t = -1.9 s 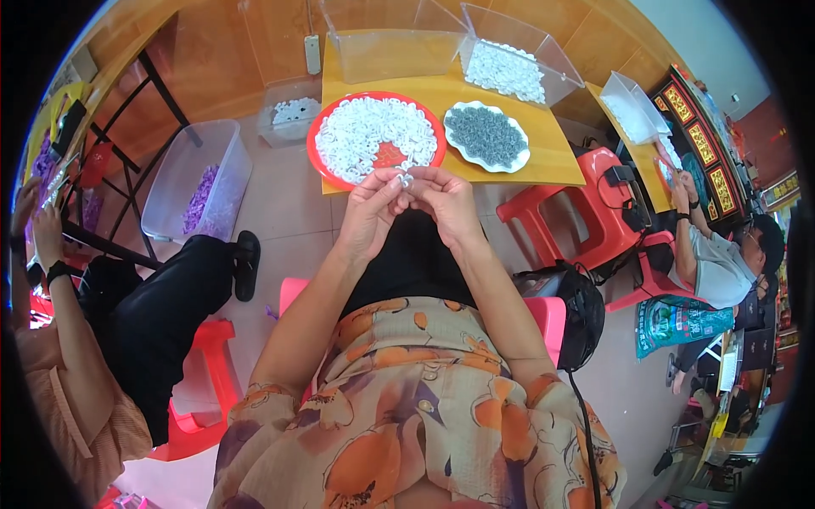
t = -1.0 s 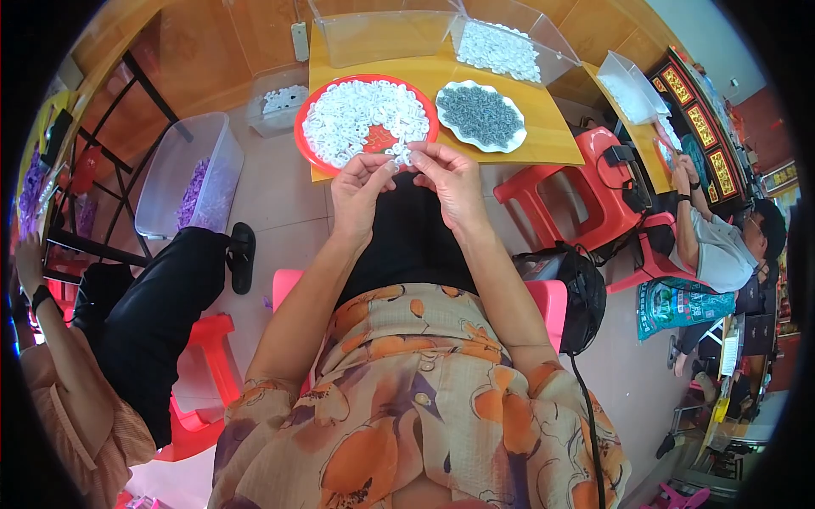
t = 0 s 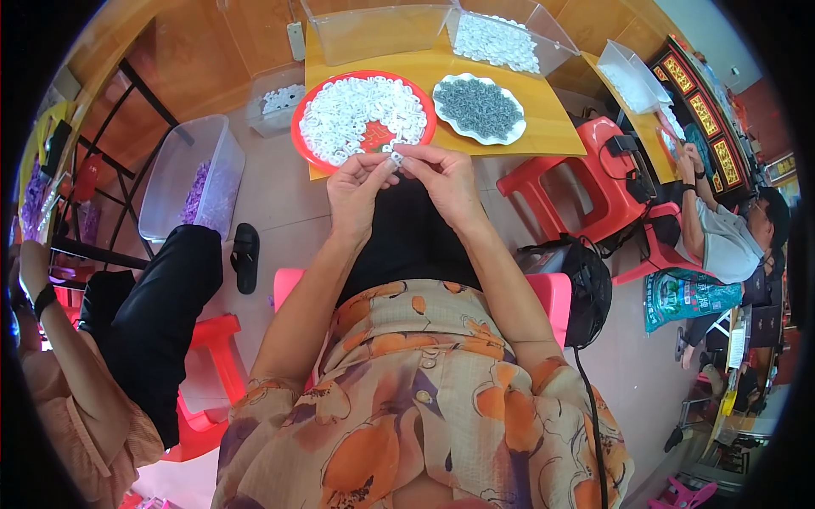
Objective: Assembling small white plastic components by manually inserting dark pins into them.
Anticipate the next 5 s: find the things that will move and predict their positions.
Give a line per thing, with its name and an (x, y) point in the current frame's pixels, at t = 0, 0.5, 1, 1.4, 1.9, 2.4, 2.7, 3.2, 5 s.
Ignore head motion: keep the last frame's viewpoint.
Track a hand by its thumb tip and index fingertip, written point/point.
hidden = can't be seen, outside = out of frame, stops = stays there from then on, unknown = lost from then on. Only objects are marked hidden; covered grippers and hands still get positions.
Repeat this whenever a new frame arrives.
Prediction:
white plastic component with pin: (396, 158) (395, 159) (402, 159) (396, 164) (391, 165) (391, 164) (391, 162) (418, 150) hidden
left hand: (389, 174)/(387, 166) (389, 176)/(386, 170) (395, 178)/(398, 164) (391, 177)/(403, 164) (391, 180)/(403, 167) (388, 174)/(401, 164) (391, 173)/(404, 164) (397, 172)/(404, 157) (441, 156)/(448, 158)
right hand: (406, 169)/(399, 158) (406, 172)/(398, 162) (414, 173)/(407, 158) (407, 175)/(423, 167) (407, 177)/(423, 169) (408, 168)/(397, 185) (405, 171)/(394, 182) (431, 158)/(422, 164) (447, 162)/(449, 156)

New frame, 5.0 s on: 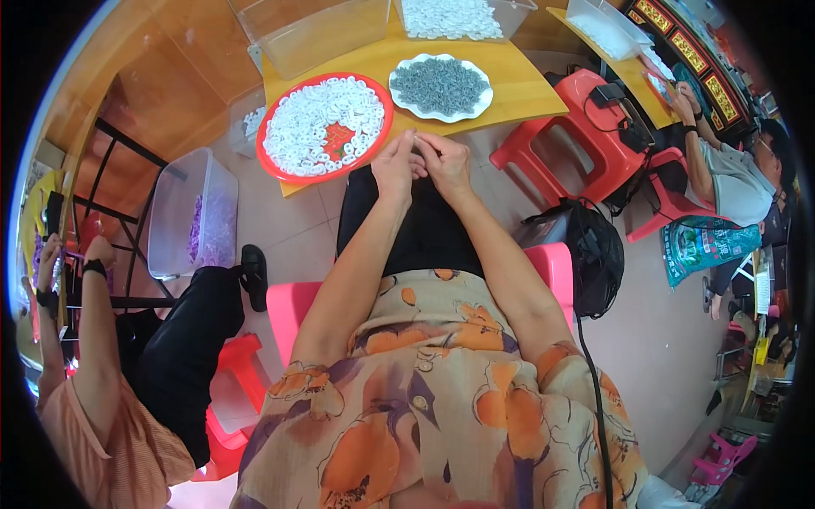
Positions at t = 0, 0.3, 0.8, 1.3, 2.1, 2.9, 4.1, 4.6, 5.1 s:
white plastic component with pin: hidden (403, 130) (391, 144) (394, 130) outside hidden hidden hidden hidden
left hand: (409, 143)/(418, 143) (397, 149)/(405, 130) (385, 160)/(398, 132) (392, 146)/(398, 123) (191, 313)/(162, 286) unknown
right hand: (416, 148)/(417, 141) (415, 141)/(409, 151) (411, 148)/(401, 162) (415, 139)/(409, 163) outside (415, 188)/(427, 206) (407, 198)/(420, 210) (330, 147)/(336, 144) (323, 150)/(330, 149)

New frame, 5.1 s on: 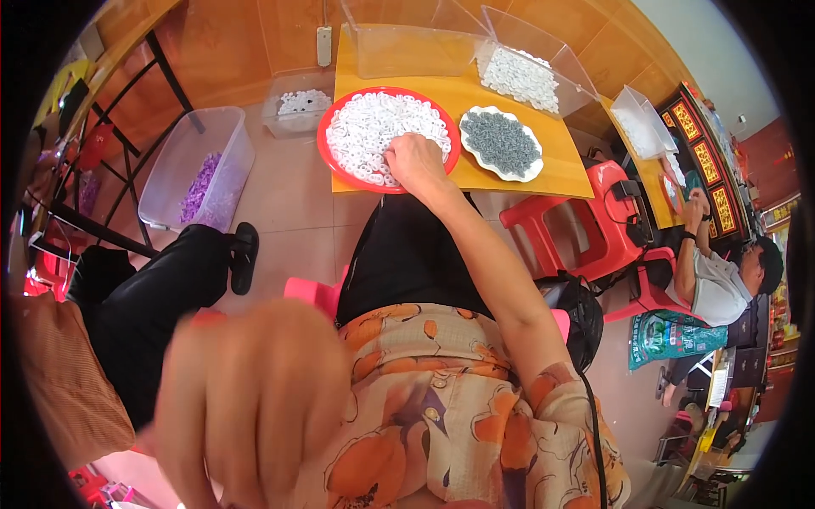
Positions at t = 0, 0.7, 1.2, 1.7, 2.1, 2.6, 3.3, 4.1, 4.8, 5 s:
small white plastic ring: hidden (415, 159) (428, 171) (434, 174) (438, 170) (431, 166) (428, 171) (446, 176) (462, 180) (457, 185)
left hand: (190, 471)/(221, 469) (409, 172)/(417, 164) (416, 176)/(417, 174) (429, 191)/(428, 181) (433, 190)/(437, 176) (423, 182)/(430, 168) (427, 184)/(437, 180) (434, 186)/(445, 189) (462, 191)/(461, 188) (458, 195)/(458, 200)
right hand: (387, 164)/(393, 164) (421, 175)/(415, 178) (435, 178)/(428, 185) (438, 183)/(444, 194) (445, 177)/(444, 192) (441, 171)/(436, 192) (524, 144)/(529, 147) (516, 154)/(517, 157) (474, 192)/(473, 195) (474, 200)/(474, 199)

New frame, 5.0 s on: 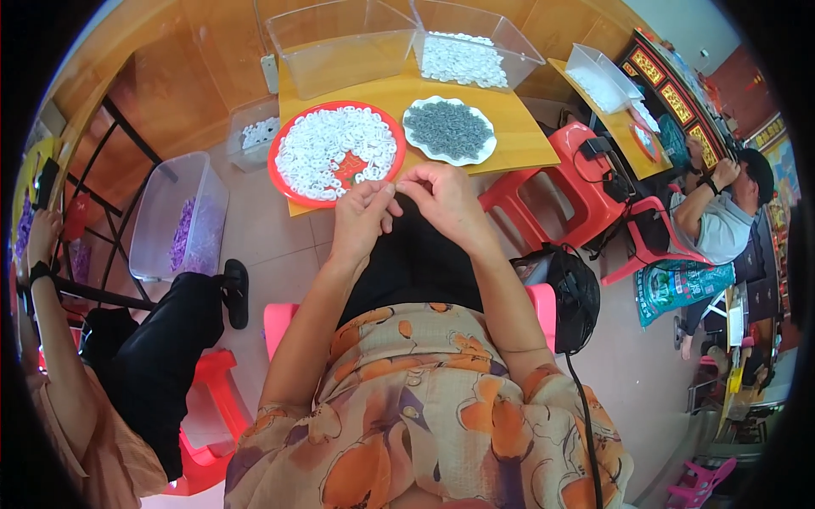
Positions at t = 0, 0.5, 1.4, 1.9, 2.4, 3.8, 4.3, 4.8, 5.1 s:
small white plastic ring: (390, 186) (405, 184) (439, 179) (450, 181) (451, 182) (447, 179) (452, 184) (433, 182) (448, 196)
dark metal pin: (395, 186) (413, 185) (451, 185) (459, 185) (461, 186) (459, 184) (461, 186) (443, 182) (460, 197)
left hand: (391, 195)/(395, 200) (434, 156)/(435, 161) (437, 189)/(439, 185) (448, 192)/(447, 187) (447, 192)/(447, 186) (445, 192)/(443, 185) (450, 197)/(446, 192) (435, 194)/(431, 190) (448, 207)/(447, 204)
right hand: (406, 196)/(408, 196) (478, 177)/(476, 178) (462, 192)/(455, 191) (467, 194)/(458, 193) (468, 194)/(457, 196) (472, 193)/(458, 197) (468, 197)/(460, 199) (457, 189)/(442, 197) (389, 178)/(389, 174)

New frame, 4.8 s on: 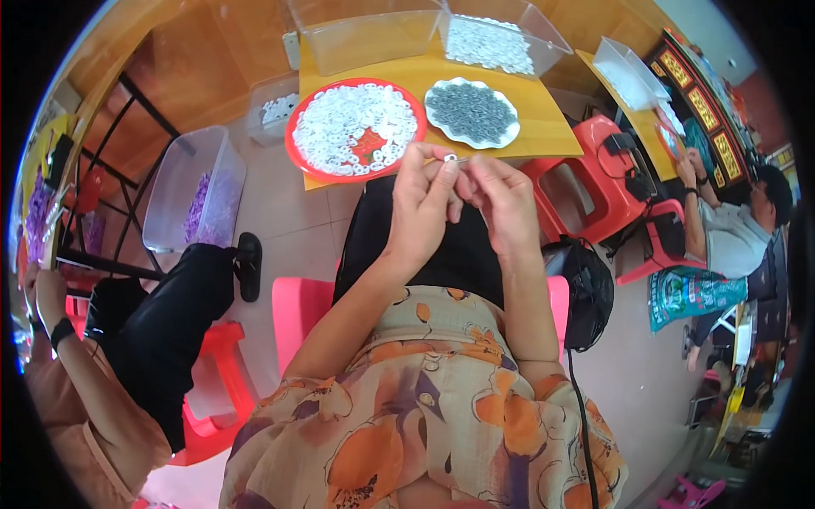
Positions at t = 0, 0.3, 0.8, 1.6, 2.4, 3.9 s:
small white plastic ring: (451, 159) (466, 174) (446, 164) (402, 124) (447, 143) (454, 146)
dark metal pin: (461, 160) (478, 176) (456, 167) (407, 131) (456, 144) (460, 147)
left hand: (452, 172)/(448, 167) (464, 186)/(464, 182) (448, 179)/(447, 178) (394, 141)/(402, 137) (439, 152)/(445, 150) (455, 161)/(451, 155)
right hand: (476, 169)/(460, 177) (406, 155)/(406, 151) (361, 167)/(374, 164) (447, 156)/(437, 146) (479, 150)/(457, 143) (479, 156)/(467, 140)

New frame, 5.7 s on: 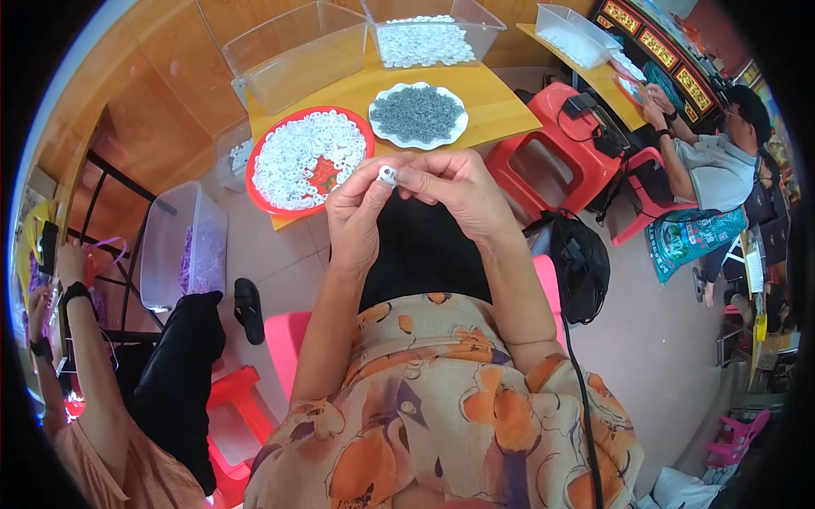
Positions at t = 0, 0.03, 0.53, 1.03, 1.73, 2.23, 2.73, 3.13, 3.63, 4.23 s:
small white plastic ring: (387, 177) (387, 177) (384, 176) (385, 165) hidden hidden hidden (400, 165) (387, 170) (387, 160)
small white plastic ring: (388, 173) (388, 173) (385, 172) (386, 164) hidden hidden hidden (402, 165) (393, 171) (392, 161)
left hand: (388, 190)/(399, 170) (386, 190)/(397, 170) (383, 187)/(397, 169) (383, 181)/(388, 166) (394, 171)/(390, 161) (397, 168)/(404, 173) (397, 168)/(405, 178) (396, 181)/(401, 174) (380, 184)/(391, 164) (383, 178)/(389, 160)
right hand: (399, 186)/(392, 189) (399, 185)/(391, 188) (397, 183)/(386, 179) (390, 177)/(383, 183) (403, 170)/(406, 169) (409, 175)/(406, 171) (407, 174)/(410, 177) (409, 181)/(412, 190) (403, 174)/(402, 189) (399, 174)/(395, 190)

